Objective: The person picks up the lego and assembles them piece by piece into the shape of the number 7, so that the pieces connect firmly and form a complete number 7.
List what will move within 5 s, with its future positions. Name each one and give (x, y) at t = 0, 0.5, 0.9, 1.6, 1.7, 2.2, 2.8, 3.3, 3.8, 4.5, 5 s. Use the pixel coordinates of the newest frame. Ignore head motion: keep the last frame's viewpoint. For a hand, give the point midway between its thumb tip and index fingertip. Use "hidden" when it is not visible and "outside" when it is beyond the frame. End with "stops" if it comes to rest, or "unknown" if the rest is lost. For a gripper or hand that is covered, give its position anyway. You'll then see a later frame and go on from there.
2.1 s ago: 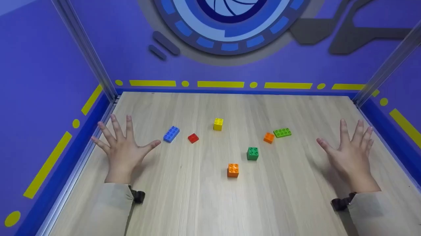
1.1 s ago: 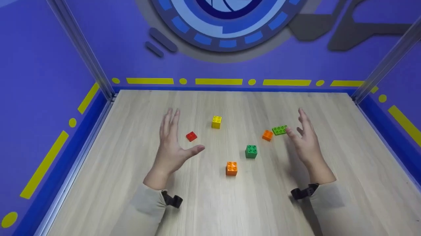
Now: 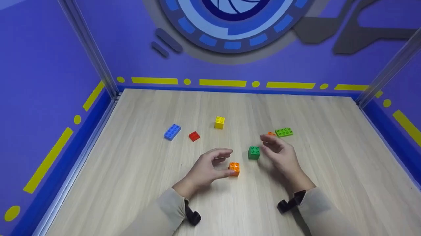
dark green square brick: (254, 153) (253, 153) (254, 152) (255, 150) (255, 150) (252, 150) (244, 159) (239, 163) stops
right hand: (264, 144) (257, 151) (257, 153) (259, 151) (260, 151) (257, 151) (249, 159) (244, 165) (240, 167) stops

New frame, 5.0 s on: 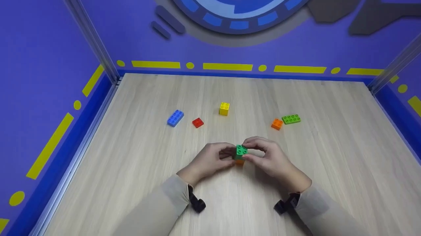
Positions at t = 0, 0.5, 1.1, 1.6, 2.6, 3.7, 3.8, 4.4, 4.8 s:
yellow square brick: (224, 109) (224, 109) (224, 109) (224, 109) (225, 109) (245, 115) (248, 117) (251, 130) (249, 140)
right hand: (245, 155) (244, 155) (244, 124) (234, 110) (230, 110) (251, 116) (254, 118) (258, 132) (257, 142)

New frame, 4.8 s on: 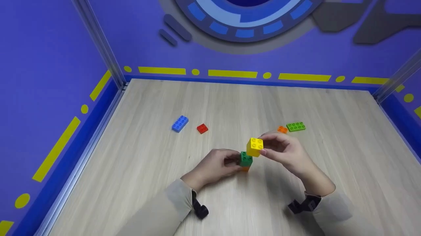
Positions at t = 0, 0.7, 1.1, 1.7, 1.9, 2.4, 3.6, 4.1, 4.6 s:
yellow square brick: (255, 147) (250, 151) stops
right hand: (262, 149) (256, 153) (255, 153) (253, 151) (253, 151) (252, 153) (252, 154) (253, 154) (279, 129)

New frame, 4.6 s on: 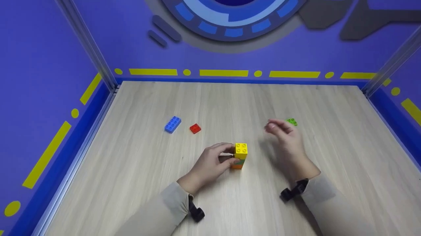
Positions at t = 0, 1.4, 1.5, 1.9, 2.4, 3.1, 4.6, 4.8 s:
lime green long plate: (291, 122) (287, 125) (287, 124) (288, 122) (293, 119) (274, 119) (241, 142) (240, 142)
right hand: (271, 126) (296, 130) (296, 131) (296, 128) (297, 123) (278, 125) (250, 147) (249, 147)

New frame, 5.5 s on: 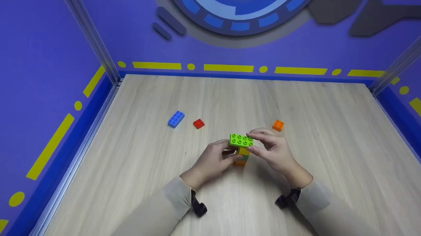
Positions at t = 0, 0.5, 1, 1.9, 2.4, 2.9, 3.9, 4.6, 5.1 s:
red square plate: (199, 124) (199, 124) (199, 124) (199, 124) (199, 124) (199, 123) (209, 120) (218, 133) (222, 139)
left hand: (244, 153) (245, 153) (246, 154) (233, 151) (205, 122) (203, 127) (212, 125) (222, 140) (226, 145)

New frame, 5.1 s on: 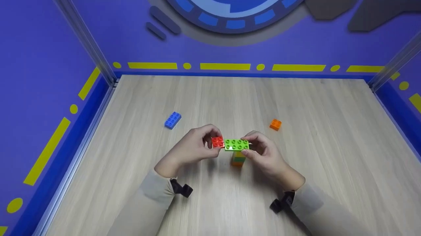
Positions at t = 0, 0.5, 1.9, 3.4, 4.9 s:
red square plate: (218, 142) (219, 142) (219, 144) (218, 146) (220, 151)
left hand: (223, 147) (226, 147) (230, 149) (230, 151) (232, 156)
right hand: (244, 148) (244, 147) (244, 148) (225, 111) (185, 123)

